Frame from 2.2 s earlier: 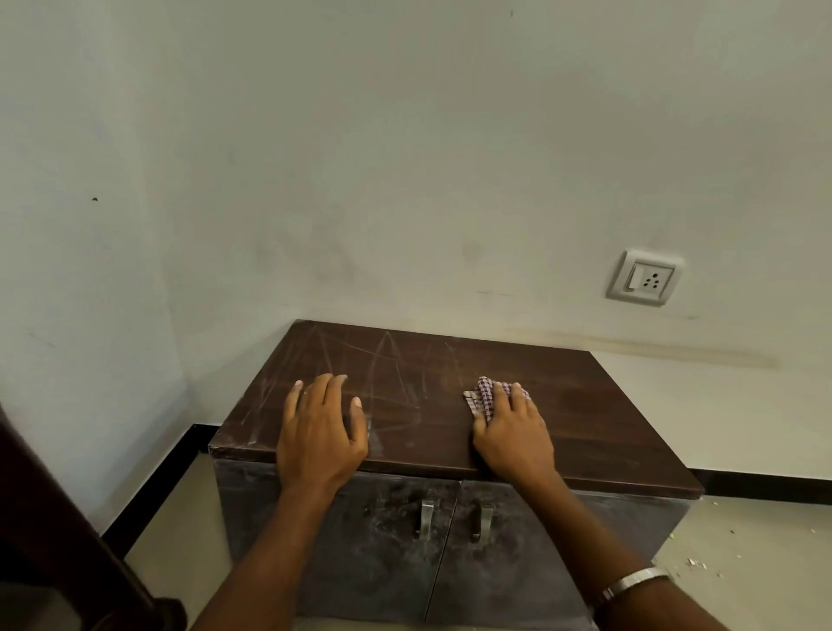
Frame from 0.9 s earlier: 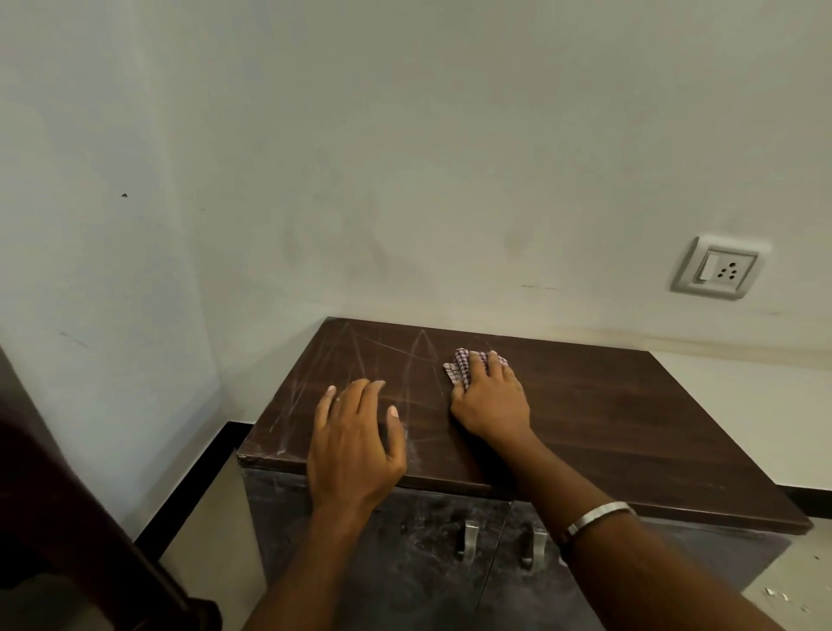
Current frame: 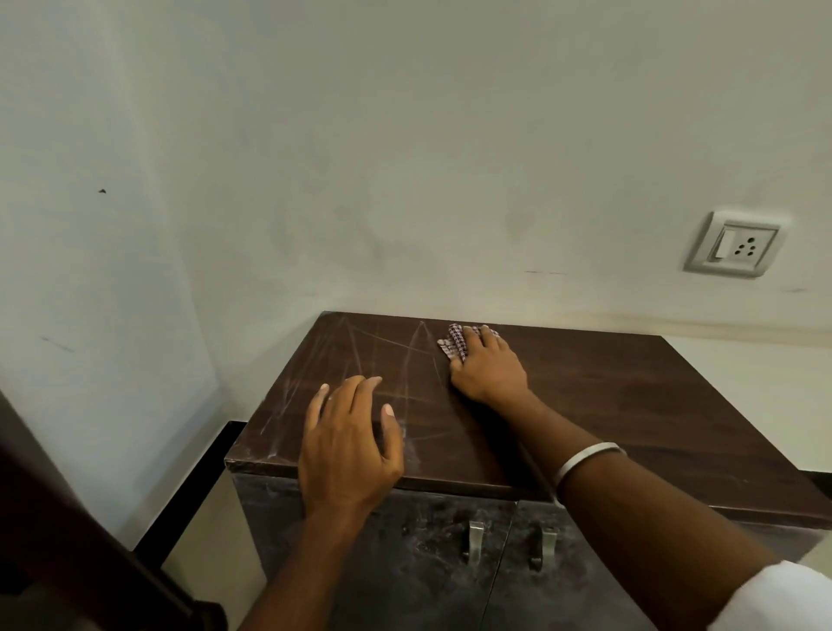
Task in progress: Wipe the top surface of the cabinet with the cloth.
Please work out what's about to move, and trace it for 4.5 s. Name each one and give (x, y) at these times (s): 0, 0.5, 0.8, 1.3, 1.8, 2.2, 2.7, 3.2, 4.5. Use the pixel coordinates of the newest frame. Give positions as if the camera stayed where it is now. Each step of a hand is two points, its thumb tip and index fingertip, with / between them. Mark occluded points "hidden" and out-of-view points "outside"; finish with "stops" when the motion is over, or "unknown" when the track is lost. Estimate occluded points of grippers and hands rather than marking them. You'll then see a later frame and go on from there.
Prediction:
purple and white checkered cloth: (464, 341) (504, 330) (466, 327) (451, 324) (475, 323) (426, 335) (516, 343) (445, 360) (467, 397)
right hand: (453, 354)/(468, 324) (495, 341)/(510, 316) (460, 338)/(469, 310) (444, 335)/(456, 309) (467, 335)/(483, 312) (415, 349)/(429, 319) (504, 353)/(524, 328) (433, 374)/(450, 339) (447, 411)/(476, 369)

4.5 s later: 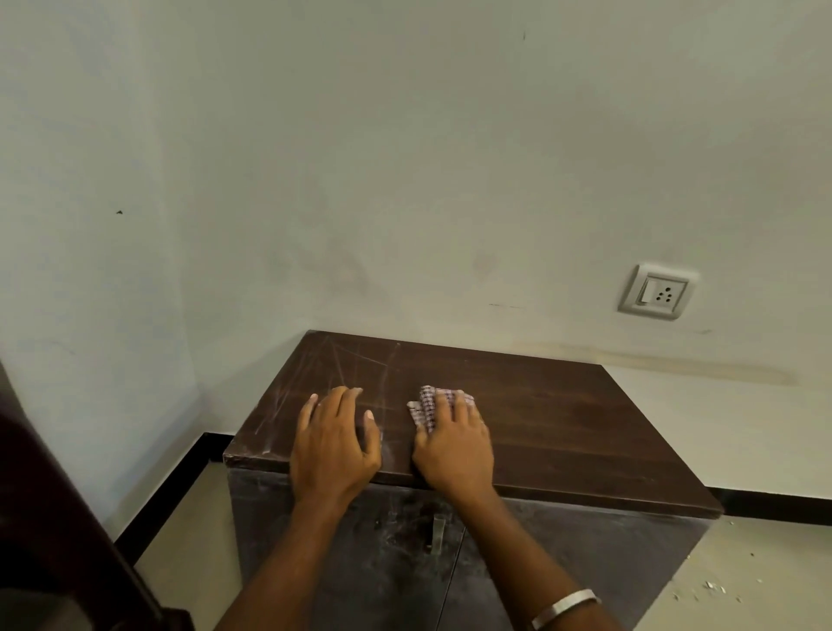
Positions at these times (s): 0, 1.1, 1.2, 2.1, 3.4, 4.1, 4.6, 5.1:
purple and white checkered cloth: (435, 407) (375, 430) (383, 432) (367, 427) (336, 396) (343, 378) (405, 365) (360, 358)
left hand: (367, 414)/(358, 396) (308, 410)/(302, 393) stops
right hand: (418, 418)/(444, 384) (354, 447)/(381, 402) (366, 449)/(392, 403) (351, 444)/(377, 400) (319, 404)/(341, 373) (331, 390)/(351, 359) (393, 375)/(413, 352) (349, 369)/(366, 342)

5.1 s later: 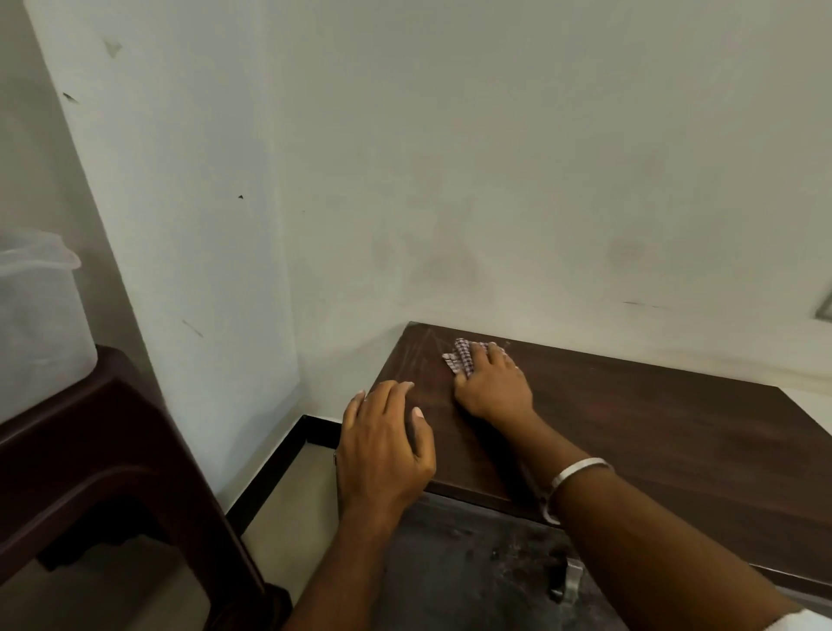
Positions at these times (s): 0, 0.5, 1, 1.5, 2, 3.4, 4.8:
purple and white checkered cloth: (469, 356) (501, 347) (497, 341) (455, 335) (490, 335) (414, 328) (393, 371)
left hand: (416, 411)/(411, 390) (418, 411)/(412, 390) (415, 410)/(412, 389) (418, 410)/(414, 388) (396, 405)/(398, 386) (343, 422)/(366, 398) (344, 421)/(367, 398)
right hand: (458, 369)/(475, 340) (490, 358)/(508, 335) (488, 351)/(505, 330) (448, 346)/(461, 320) (479, 347)/(497, 326) (408, 338)/(418, 313) (390, 386)/(387, 347)

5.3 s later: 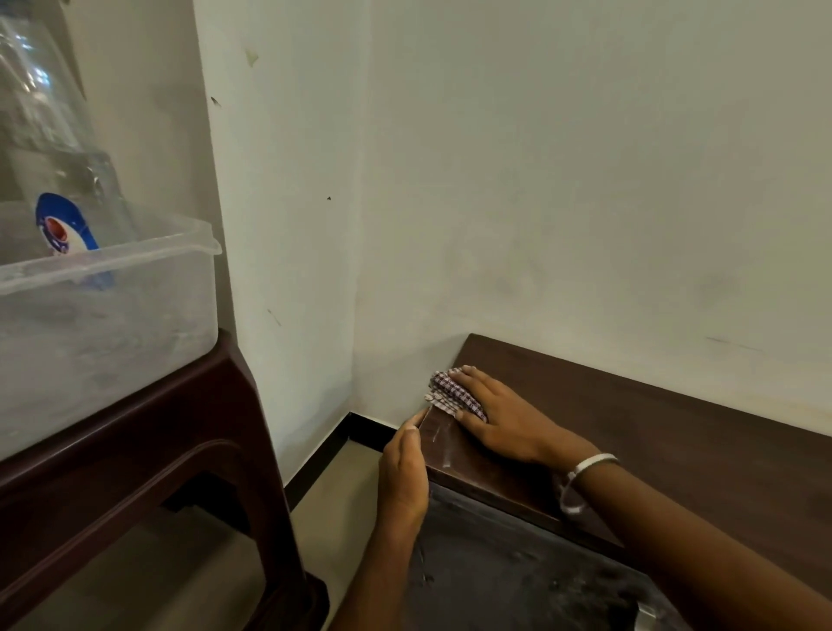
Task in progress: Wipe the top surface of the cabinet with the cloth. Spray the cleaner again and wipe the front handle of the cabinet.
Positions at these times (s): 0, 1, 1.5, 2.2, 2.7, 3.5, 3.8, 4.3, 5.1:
purple and white checkered cloth: (456, 393) (434, 440) (461, 416) (616, 420) (438, 439) outside (811, 581) (545, 481) (283, 282)
left hand: (415, 422)/(433, 406) (401, 436)/(435, 436) (403, 433)/(432, 429) (398, 435)/(423, 425) (399, 441)/(426, 437) (427, 451)/(400, 424) (457, 475)/(424, 431) (474, 481)/(473, 414) (309, 296)/(322, 263)
right hand: (454, 410)/(451, 367) (430, 467)/(427, 405) (454, 432)/(461, 383) (609, 429)/(621, 398) (428, 457)/(437, 406) (820, 596)/outside outside/(818, 524) (552, 526)/(546, 447) (321, 266)/(273, 211)

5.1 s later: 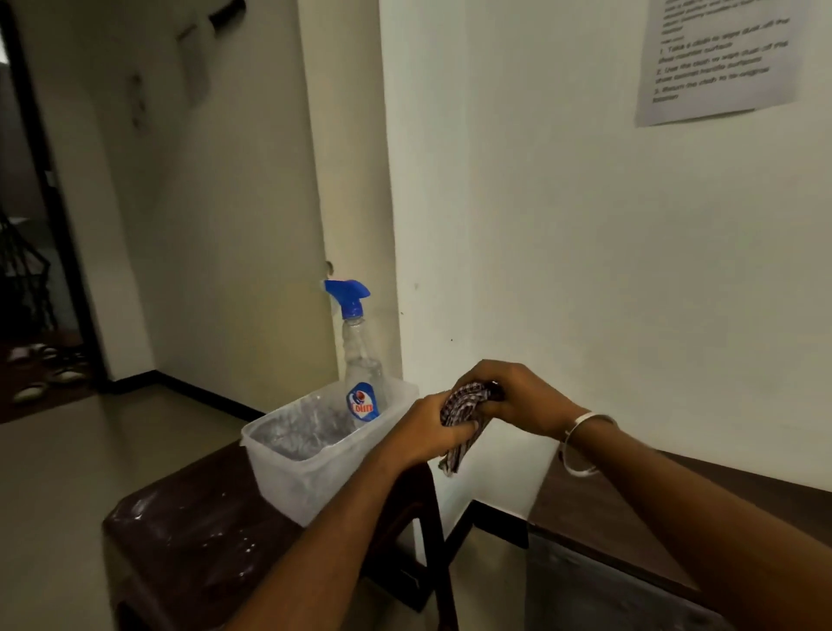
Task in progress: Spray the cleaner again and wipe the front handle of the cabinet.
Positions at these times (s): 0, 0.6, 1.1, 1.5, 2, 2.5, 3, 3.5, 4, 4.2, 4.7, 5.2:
purple and white checkered cloth: (464, 416) (316, 345) (280, 346) (274, 352) (265, 354) (278, 350) (291, 359) (305, 364) (308, 366) (308, 365) (313, 368) (314, 369)
clear spray bottle with blue trigger head: (361, 368) (361, 368) (366, 375) (359, 372) (334, 282) (375, 377) (390, 443) (413, 432) (429, 469) (446, 458) (442, 491) (433, 454)
left hand: (477, 423)/(476, 404) (319, 331)/(317, 328) (262, 318)/(279, 328) (252, 323)/(274, 334) (238, 324)/(263, 338) (250, 322)/(274, 333) (263, 328)/(297, 339) (274, 333)/(302, 345) (279, 335)/(308, 346) (276, 335)/(305, 346) (284, 340)/(312, 347) (284, 341)/(314, 347)
right hand: (480, 409)/(458, 387) (363, 342)/(385, 304) (330, 334)/(344, 316) (324, 326)/(318, 308) (273, 192)/(277, 191) (292, 296)/(299, 296) (304, 355)/(315, 365) (343, 341)/(354, 348) (344, 382)/(357, 396) (365, 371)/(373, 377) (352, 405)/(364, 417) (346, 369)/(357, 378)

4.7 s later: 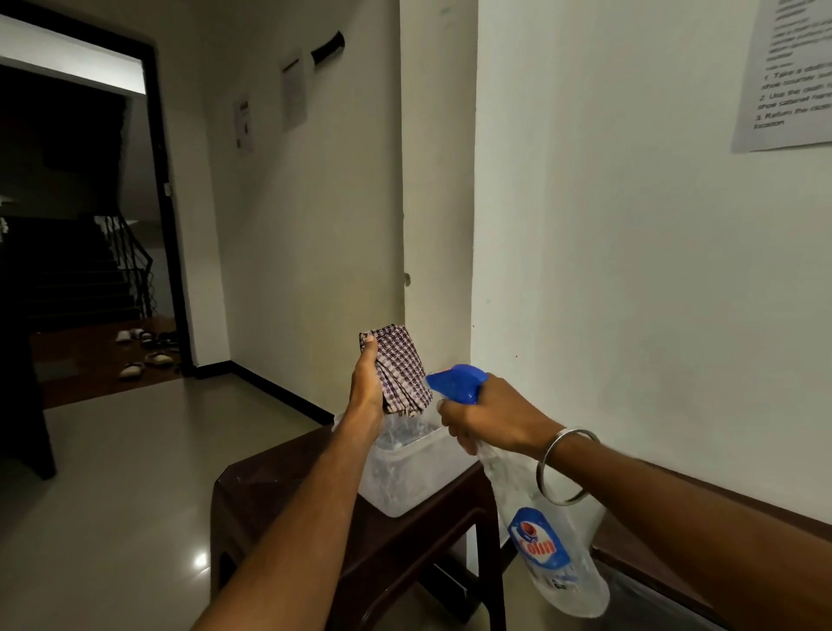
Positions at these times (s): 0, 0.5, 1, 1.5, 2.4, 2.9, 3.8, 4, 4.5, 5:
purple and white checkered cloth: (398, 370) (398, 370) (382, 374) (376, 379) (381, 374) (469, 378) (727, 562) outside outside outside
clear spray bottle with blue trigger head: (520, 494) (514, 458) (462, 331) (434, 358) (458, 352) (458, 352) (458, 352) (458, 352) hidden hidden
left hand: (377, 342)/(396, 351) (376, 343)/(398, 351) (363, 344)/(379, 361) (355, 346)/(371, 364) (361, 346)/(377, 354) (438, 334)/(471, 344) (711, 507)/(722, 528) (766, 574)/(785, 599) outside outside
right hand: (440, 405)/(449, 417) (437, 372)/(443, 381) (419, 243)/(422, 252) (407, 292)/(412, 296) (430, 362)/(452, 326) (492, 350)/(464, 310) (748, 532)/(737, 514) (798, 597)/(788, 582) outside outside

